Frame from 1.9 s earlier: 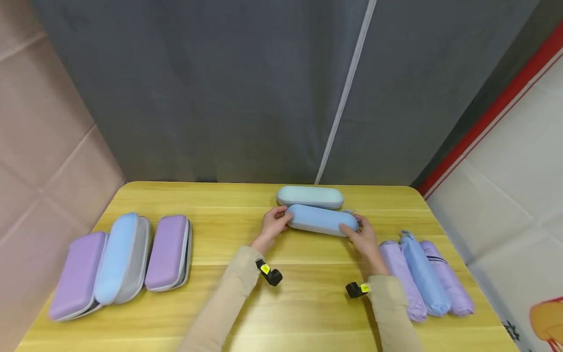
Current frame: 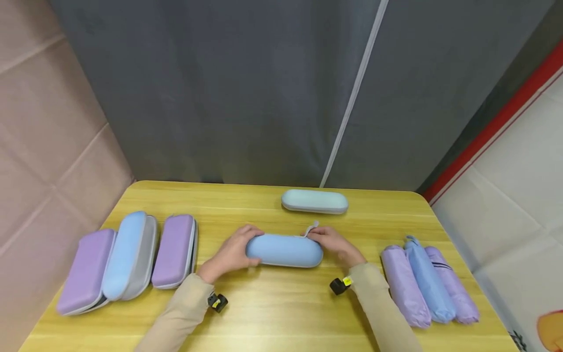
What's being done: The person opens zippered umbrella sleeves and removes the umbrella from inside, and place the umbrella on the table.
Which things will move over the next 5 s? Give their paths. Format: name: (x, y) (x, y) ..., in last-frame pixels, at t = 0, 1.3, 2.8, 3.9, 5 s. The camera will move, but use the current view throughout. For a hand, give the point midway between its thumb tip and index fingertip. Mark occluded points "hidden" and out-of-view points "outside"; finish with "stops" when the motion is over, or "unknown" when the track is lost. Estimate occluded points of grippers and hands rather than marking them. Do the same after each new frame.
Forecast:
light blue zippered umbrella case: (284, 250) (285, 250) (278, 244) (268, 252) hidden
left hand: (261, 249) (261, 248) (259, 259) (258, 223) unknown
right hand: (307, 237) (313, 238) (297, 251) (286, 255) unknown

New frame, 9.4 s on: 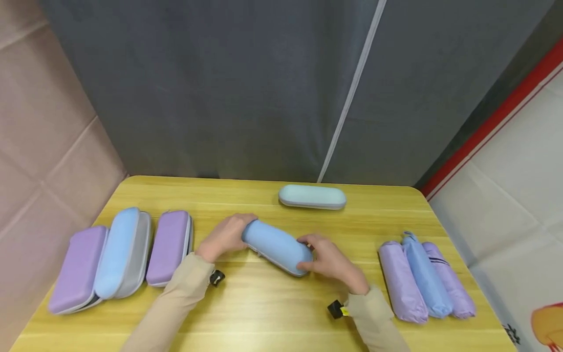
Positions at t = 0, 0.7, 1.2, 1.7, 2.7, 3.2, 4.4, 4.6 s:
light blue zippered umbrella case: (277, 247) (274, 247) (272, 246) (268, 246) (266, 247) (265, 249) (216, 236) hidden
blue folded umbrella with black pattern: hidden hidden hidden (279, 245) (278, 246) (283, 246) (354, 253) hidden
left hand: (251, 231) (274, 217) (275, 224) (265, 223) (255, 227) (255, 228) (210, 215) unknown
right hand: (297, 256) (280, 270) (284, 259) (278, 242) (278, 239) (284, 236) (357, 244) unknown

